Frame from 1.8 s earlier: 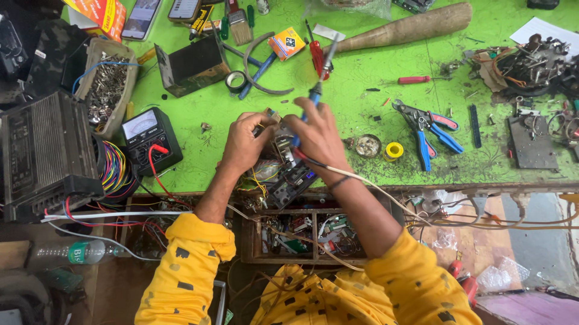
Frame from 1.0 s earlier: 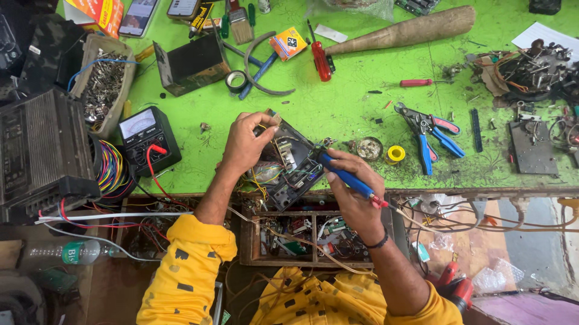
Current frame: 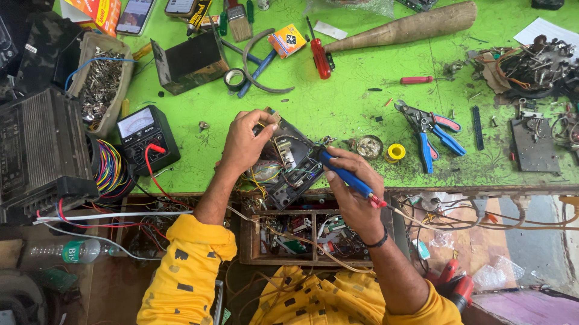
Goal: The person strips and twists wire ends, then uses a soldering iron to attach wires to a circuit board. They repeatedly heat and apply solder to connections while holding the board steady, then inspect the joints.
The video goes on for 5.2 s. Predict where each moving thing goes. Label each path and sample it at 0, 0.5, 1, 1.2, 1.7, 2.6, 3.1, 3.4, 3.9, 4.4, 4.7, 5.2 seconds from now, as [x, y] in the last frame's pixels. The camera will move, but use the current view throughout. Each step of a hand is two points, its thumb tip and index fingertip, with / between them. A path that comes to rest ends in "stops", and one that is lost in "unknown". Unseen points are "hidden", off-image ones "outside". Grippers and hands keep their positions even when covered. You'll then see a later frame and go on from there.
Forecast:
blue soldering iron: [328, 161] [318, 95] [304, 95] [307, 96] [306, 103] [321, 106] [329, 100] [319, 96] [309, 98] [348, 93] [437, 115] [365, 139]
black panel with circuit board and wires: [289, 162] [285, 167] [279, 167] [279, 168] [278, 170] [280, 169] [285, 166] [286, 167] [284, 167] [290, 160] [293, 152] [294, 143]
left hand: [275, 127]/[273, 122] [274, 131]/[271, 127] [276, 136]/[269, 129] [271, 143]/[267, 127] [274, 143]/[275, 135] [270, 135]/[273, 120] [273, 128]/[276, 118] [279, 133]/[278, 123] [277, 138]/[274, 133] [274, 133]/[270, 135] [273, 127]/[268, 127] [273, 122]/[269, 120]
right hand: [330, 172]/[332, 163] [295, 138]/[289, 123] [282, 140]/[276, 123] [285, 137]/[283, 130] [285, 145]/[279, 132] [290, 142]/[292, 134] [302, 139]/[297, 126] [297, 139]/[289, 126] [296, 139]/[284, 127] [332, 140]/[321, 114] [415, 143]/[417, 138] [379, 146]/[385, 136]

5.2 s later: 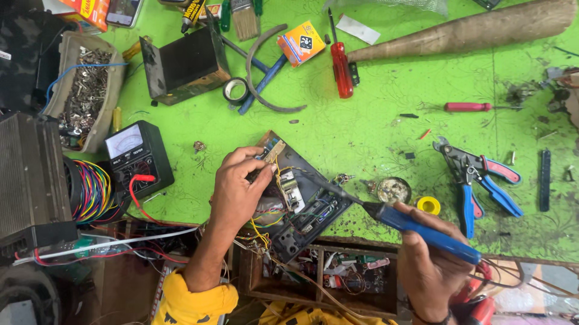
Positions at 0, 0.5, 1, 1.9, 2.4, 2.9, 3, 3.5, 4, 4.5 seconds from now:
blue soldering iron: [387, 215] [355, 188] [342, 185] [321, 121] [309, 121] [312, 123] [314, 122] [316, 127] [407, 263] outside
black panel with circuit board and wires: [297, 197] [299, 196] [297, 197] [292, 204] [282, 205] [282, 204] [284, 204] [283, 207] [296, 211] [294, 217]
left hand: [272, 169]/[267, 164] [274, 164]/[269, 164] [274, 165]/[270, 166] [272, 172]/[267, 170] [273, 181]/[269, 165] [264, 174]/[267, 169] [266, 174]/[268, 164] [277, 176]/[274, 168] [276, 174]/[271, 168] [275, 180]/[272, 171]
right hand: [406, 231]/[415, 214] [367, 201]/[372, 189] [354, 197]/[358, 184] [304, 174]/[287, 157] [293, 176]/[284, 169] [292, 177]/[289, 171] [294, 176]/[291, 169] [295, 185]/[285, 170] [375, 293]/[369, 273] [571, 283]/outside

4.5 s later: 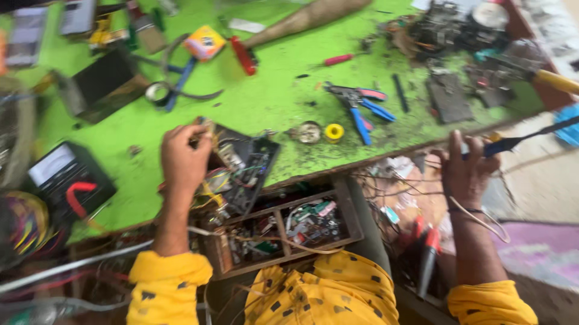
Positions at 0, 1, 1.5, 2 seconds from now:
blue soldering iron: [502, 145] [246, 84] [245, 155] [356, 135]
black panel with circuit board and wires: [234, 166] [228, 161] [228, 154] [236, 155]
right hand: [440, 154]/[456, 140] [236, 131]/[220, 118] [232, 195]/[226, 183] [363, 169]/[364, 139]

